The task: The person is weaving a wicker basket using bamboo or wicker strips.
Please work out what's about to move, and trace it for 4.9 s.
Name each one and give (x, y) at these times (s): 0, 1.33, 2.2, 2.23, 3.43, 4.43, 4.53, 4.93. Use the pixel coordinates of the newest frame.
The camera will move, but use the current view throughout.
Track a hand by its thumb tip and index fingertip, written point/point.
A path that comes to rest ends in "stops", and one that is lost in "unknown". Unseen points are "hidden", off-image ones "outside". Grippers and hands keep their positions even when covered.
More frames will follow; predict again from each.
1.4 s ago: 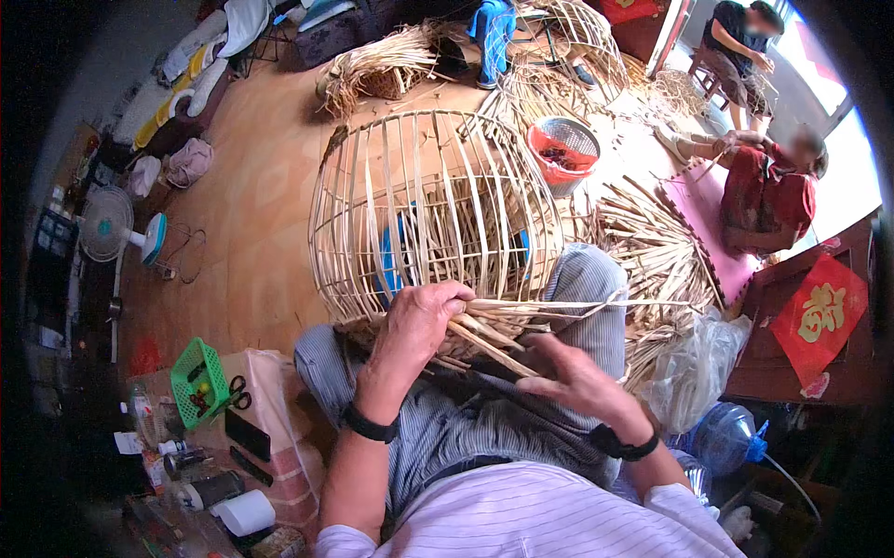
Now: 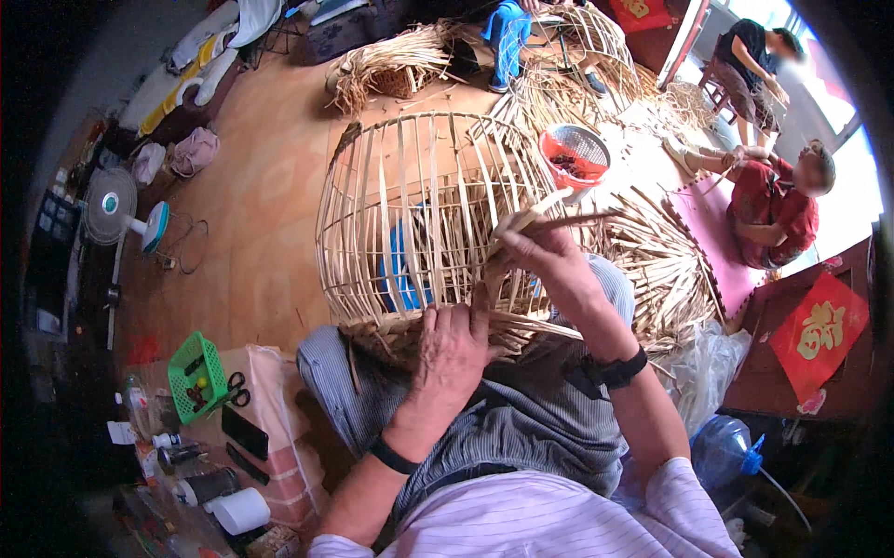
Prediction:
left hand: (495, 347)/(479, 297) (484, 340)/(483, 319) (493, 335)/(482, 306) (494, 328)/(484, 307) (420, 291)/(420, 285) (435, 328)/(457, 297) (434, 332)/(456, 302) (447, 313)/(443, 298)
right hand: (507, 233)/(499, 234) (504, 315)/(514, 282) (537, 305)/(538, 319) (550, 300)/(545, 313) (529, 312)/(514, 325) (485, 412)/(484, 412) (493, 386)/(486, 400) (727, 254)/(693, 251)

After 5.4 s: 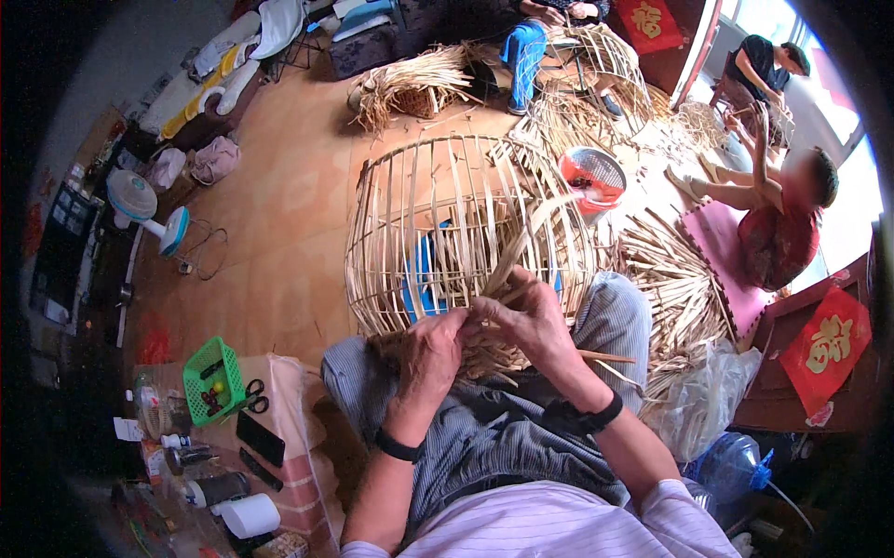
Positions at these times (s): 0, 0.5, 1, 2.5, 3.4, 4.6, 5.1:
left hand: (463, 325)/(465, 313) (474, 353)/(473, 309) (476, 342)/(475, 328) (459, 334)/(475, 309) (459, 331)/(474, 319) (464, 334)/(480, 316) (439, 336)/(463, 304)
right hand: (475, 304)/(485, 287) (483, 270)/(486, 271) (481, 287)/(487, 283) (548, 283)/(546, 267) (571, 363)/(559, 373) (510, 330)/(508, 315) (541, 337)/(546, 326)

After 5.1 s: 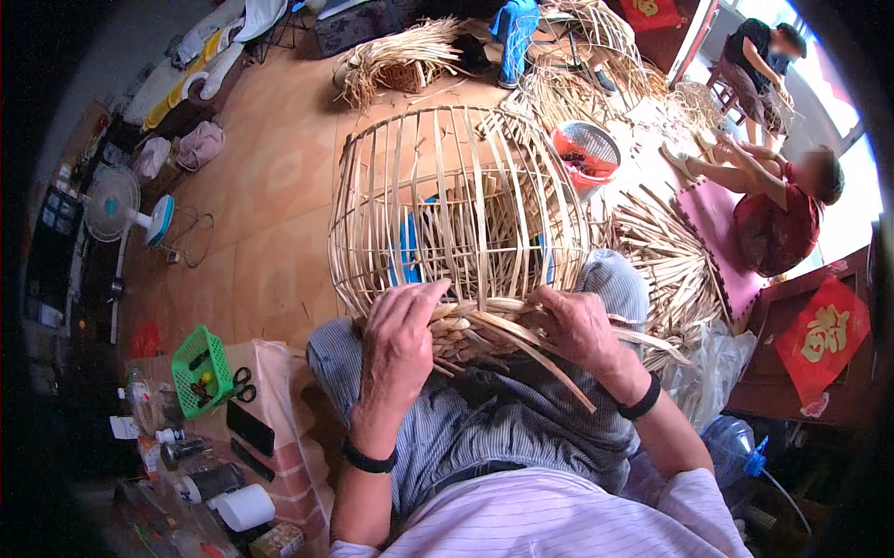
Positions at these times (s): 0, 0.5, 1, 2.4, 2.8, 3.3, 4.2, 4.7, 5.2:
wicker basket frame: (458, 230) (465, 231) (461, 230) (451, 227) (459, 228) (485, 225) (484, 221) (474, 220) (488, 216)
left hand: (425, 319)/(449, 284) (471, 334)/(491, 287) (480, 321)/(487, 297) (484, 323)/(482, 309) (492, 339)/(496, 287) (490, 327)/(477, 289) (426, 296)/(420, 286) (422, 304)/(413, 297) (439, 300)/(431, 292)
right hand: (533, 317)/(537, 305) (531, 366)/(545, 359) (522, 341)/(518, 304) (504, 289)/(503, 266) (537, 310)/(545, 286) (513, 310)/(508, 327) (623, 339)/(618, 344) (570, 352)/(577, 353) (620, 348)/(621, 347)

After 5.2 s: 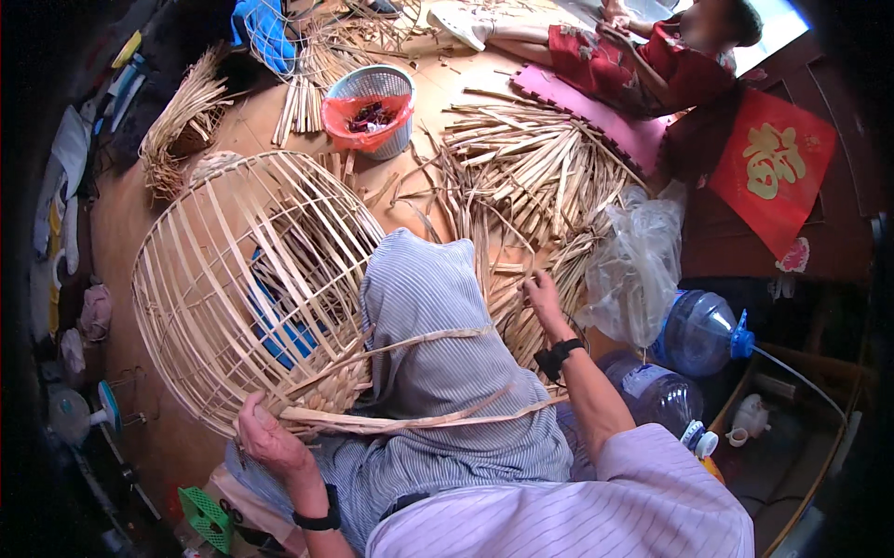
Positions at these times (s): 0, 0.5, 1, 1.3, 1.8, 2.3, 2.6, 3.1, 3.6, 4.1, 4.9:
wicker basket frame: (256, 290) (237, 334) (217, 354) (220, 347) (226, 343) (229, 344) (230, 339) stops
short wicker strip: hidden (582, 310) (389, 311) (352, 331) (336, 367) (337, 376) (334, 370) (338, 374) (338, 363) (347, 357) hidden
left hand: (257, 408)/(256, 395) (250, 420)/(247, 398) (291, 403)/(266, 387) (296, 392)/(281, 383) (286, 387)/(273, 364) (286, 392)/(265, 359) (290, 401)/(284, 389) (293, 394)/(281, 363) (290, 393)/(292, 373) (298, 386)/(301, 369) (307, 391)/(302, 376)
right hand: (522, 278)/(523, 274) (576, 246)/(568, 220) (475, 354)/(464, 338) (421, 381)/(401, 346) (356, 381)/(341, 365) (341, 392)/(319, 376) (357, 382)/(327, 365) (364, 378)/(353, 365) (362, 395)/(343, 369) (392, 450)/(412, 438) (330, 397)/(326, 364)

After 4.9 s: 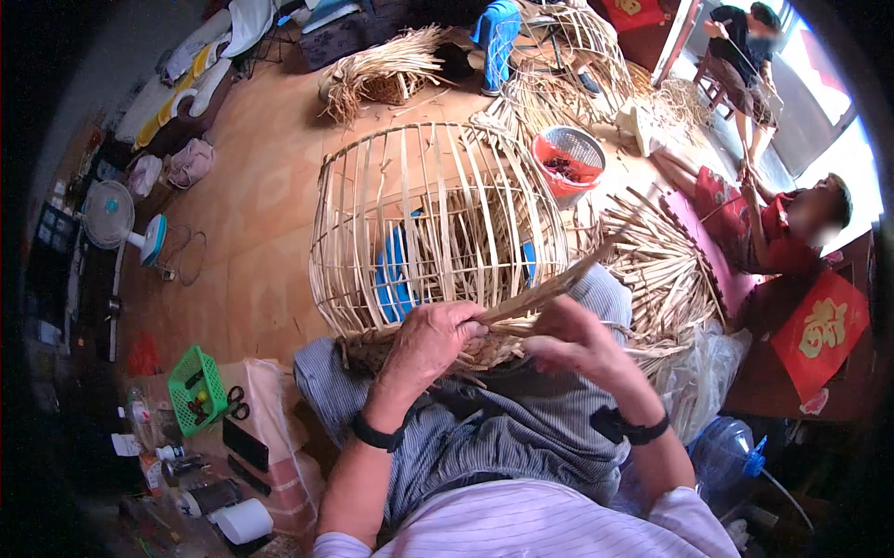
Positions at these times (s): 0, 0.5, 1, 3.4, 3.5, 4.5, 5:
left hand: (481, 328)/(481, 315) (488, 347)/(487, 292) (467, 333)/(475, 295) (494, 348)/(494, 308) (493, 343)/(492, 309) (429, 320)/(420, 330) (410, 309)/(410, 301)
right hand: (531, 334)/(526, 313) (538, 238)/(530, 235) (497, 269)/(490, 254) (556, 345)/(565, 335) (548, 352)/(558, 340) (491, 311)/(498, 312) (470, 336)/(464, 344)

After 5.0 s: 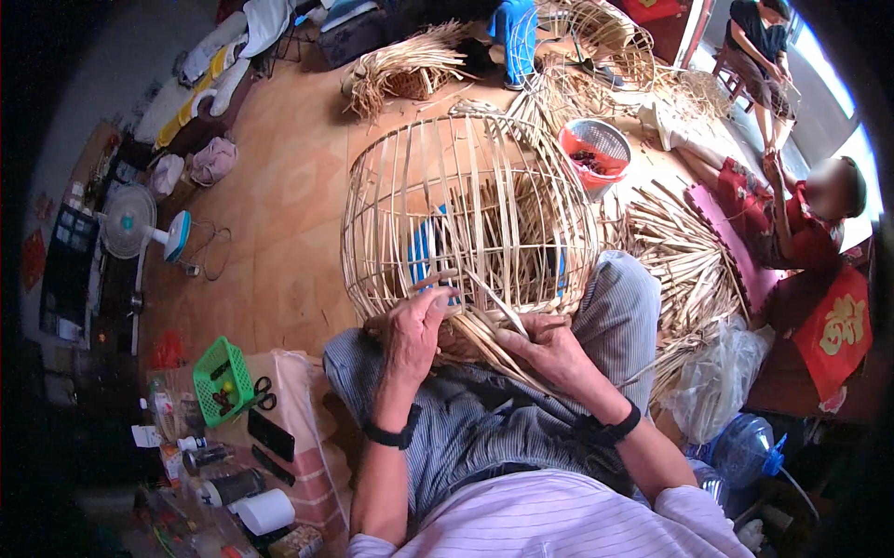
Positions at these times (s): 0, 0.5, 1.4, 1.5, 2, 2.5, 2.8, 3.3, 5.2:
wicker basket frame: (468, 237) (458, 240) (469, 231) (468, 230) (466, 228) (471, 226) (477, 228) (483, 230) (486, 229)
flat wicker strip: hidden hidden hidden hidden hidden (623, 327) (667, 331) (727, 291) (585, 328)
left hand: (442, 299)/(442, 292) (441, 310)/(454, 291) (388, 305)/(390, 282) (384, 305)/(386, 284) (379, 312)/(382, 297) (390, 311)/(395, 295) (401, 313)/(407, 298) (438, 308)/(443, 297) (428, 307)/(433, 285)
right hand: (502, 325)/(495, 334) (602, 275)/(578, 285) (619, 349)/(615, 353) (606, 354)/(604, 357) (590, 355)/(592, 354) (615, 344)/(617, 345) (674, 333)/(667, 325) (723, 296)/(720, 280) (495, 327)/(502, 319)

